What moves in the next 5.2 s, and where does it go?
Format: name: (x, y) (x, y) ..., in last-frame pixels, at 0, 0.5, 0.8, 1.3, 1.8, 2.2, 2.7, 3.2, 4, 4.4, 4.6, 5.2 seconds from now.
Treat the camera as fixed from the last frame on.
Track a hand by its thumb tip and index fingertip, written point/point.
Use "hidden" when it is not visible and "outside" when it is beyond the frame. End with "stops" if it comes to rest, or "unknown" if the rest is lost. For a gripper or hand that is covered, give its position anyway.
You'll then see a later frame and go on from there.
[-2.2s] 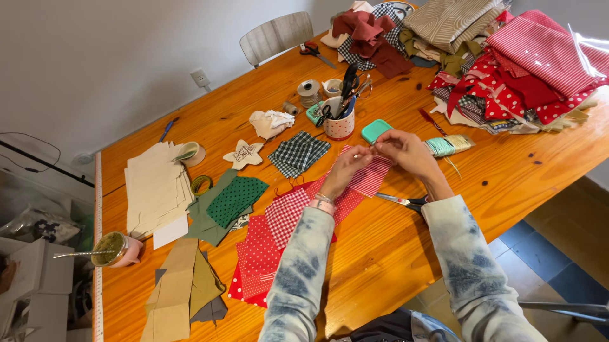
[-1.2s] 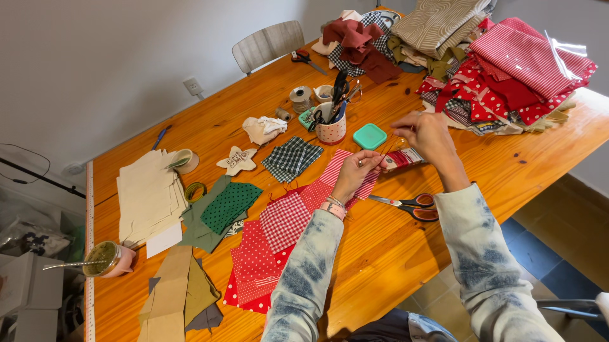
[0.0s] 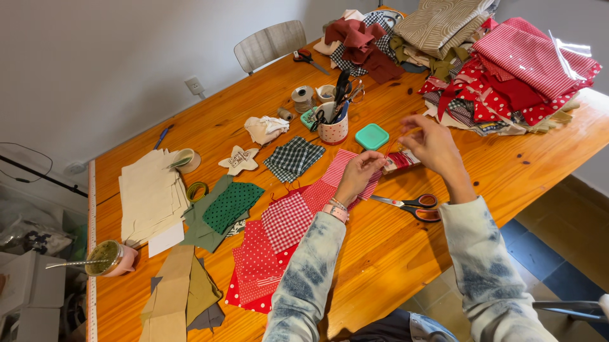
scissors with black and orange handles: (406, 205) (407, 205) (407, 210) (402, 194) (394, 193) (392, 184) (396, 196) (402, 182) (394, 180) stops
cardboard strip wound with colored threads: (409, 159) (426, 149) (431, 155) stops
length of red thread: (387, 158) (386, 151) (397, 152) (389, 156) (381, 152) (380, 154) (361, 160) (355, 170) (338, 173) (337, 171) (337, 170) (340, 168)
left hand: (387, 160)/(387, 156) (381, 149)/(384, 148) (393, 148)/(395, 147) (390, 153)/(390, 152) (376, 148)/(378, 147) (379, 153)/(380, 155) (358, 155)/(359, 155) (354, 170)/(358, 169) (336, 177)/(337, 174) (331, 169)/(329, 162) stops
right hand: (401, 143)/(399, 124) (414, 216)/(412, 201) (417, 227)/(417, 203) (416, 199)/(384, 201) (405, 193)/(379, 198) (401, 182)/(375, 186) (395, 211)/(402, 203) (410, 193)/(410, 190) (342, 176)/(338, 171) (341, 173)/(338, 169) (341, 173)/(339, 170) (349, 166)/(348, 164)

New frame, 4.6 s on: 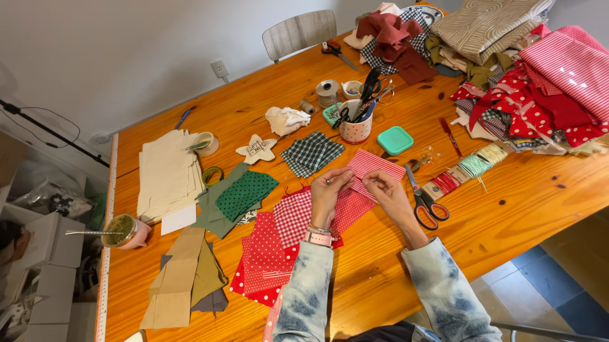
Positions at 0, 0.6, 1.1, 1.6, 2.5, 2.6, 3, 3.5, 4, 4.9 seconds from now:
length of red thread: (358, 177) (362, 175) (364, 176) (363, 178) (363, 175) (361, 177) (360, 179) (359, 179) (356, 186) (348, 196)
left hand: (352, 173)/(350, 166) (354, 175)/(351, 169) (362, 178)/(362, 169) (362, 178)/(362, 171) (356, 180)/(366, 173) (355, 180)/(363, 178) (357, 182)/(357, 184) (357, 181)/(357, 181) (353, 198)/(356, 190) (348, 202)/(352, 204)
right hand: (363, 181)/(361, 177) (372, 174)/(371, 171) (365, 178)/(363, 177) (366, 180)/(362, 176) (363, 180)/(358, 178) (362, 181)/(358, 179) (365, 180)/(360, 178) (363, 183)/(360, 183) (358, 187)/(355, 185) (354, 198)/(348, 201)

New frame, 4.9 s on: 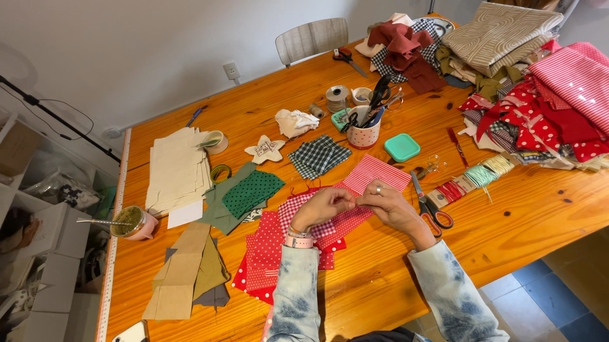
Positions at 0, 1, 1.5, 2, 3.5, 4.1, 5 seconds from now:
length of red thread: (356, 199) (362, 191) (366, 182) (370, 180) (367, 181) (368, 178) (371, 177)
left hand: (355, 206)/(359, 208) (361, 194)/(361, 191) (366, 186)/(364, 180) (368, 185)/(367, 179) (367, 188)/(366, 183) (363, 182)/(361, 174) (360, 186)/(365, 169)
right hand: (362, 202)/(356, 205) (362, 191)/(361, 189) (367, 182)/(366, 182) (371, 181)/(371, 182) (369, 182)/(367, 182) (371, 181)/(370, 181) (377, 173)/(374, 170)

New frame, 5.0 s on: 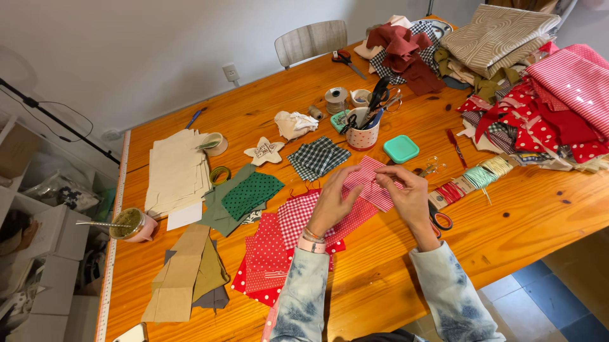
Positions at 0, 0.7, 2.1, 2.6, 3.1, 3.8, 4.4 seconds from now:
left hand: (360, 188)/(365, 171) (367, 184)/(369, 179) (343, 169)/(356, 175) (363, 176)/(373, 184) (360, 176)/(370, 168) (361, 181)/(365, 168) (367, 182)/(367, 178)
right hand: (377, 174)/(374, 171) (384, 177)/(384, 170) (382, 173)/(377, 177) (380, 171)/(376, 172) (385, 168)/(385, 163) (368, 180)/(366, 176) (373, 177)/(370, 176)

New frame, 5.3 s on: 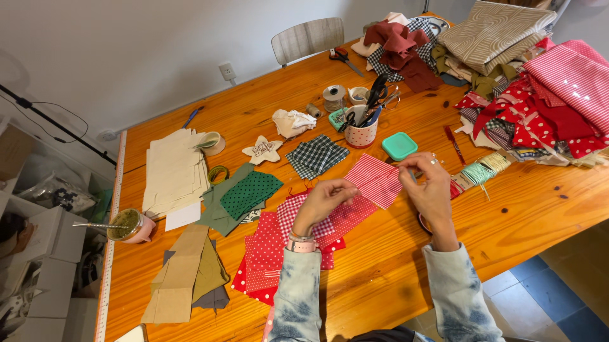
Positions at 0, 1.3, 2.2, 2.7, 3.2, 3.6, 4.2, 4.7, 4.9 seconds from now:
length of red thread: (378, 178) (364, 171) (364, 175) (368, 175) (366, 175) (365, 174) (365, 175) (367, 179) (367, 181)
left hand: (355, 191)/(359, 190) (350, 171)/(354, 167) (357, 177)/(366, 174) (366, 180)/(361, 164) (368, 170)/(365, 170) (366, 171)/(365, 173) (355, 172)/(358, 158) (362, 182)/(365, 180) (369, 189)/(367, 171)
right hand: (399, 168)/(398, 167) (378, 174)/(378, 164) (365, 179)/(359, 173) (371, 174)/(367, 170) (367, 178)/(362, 173) (364, 178)/(360, 167) (369, 179)/(366, 175) (372, 181)/(368, 177) (372, 183)/(366, 180)

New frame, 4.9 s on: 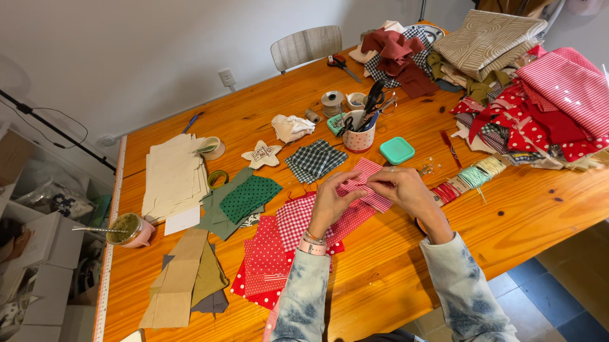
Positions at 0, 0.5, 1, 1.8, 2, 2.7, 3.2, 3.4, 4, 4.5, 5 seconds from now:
left hand: (367, 192)/(365, 174) (361, 192)/(365, 190) (357, 180)/(361, 177) (358, 194)/(360, 185) (356, 193)/(360, 188) (361, 199)/(362, 193) (361, 197)/(359, 191) (361, 194)/(358, 188) (359, 189)/(359, 177) (358, 187)/(358, 175) (358, 192)/(359, 186)

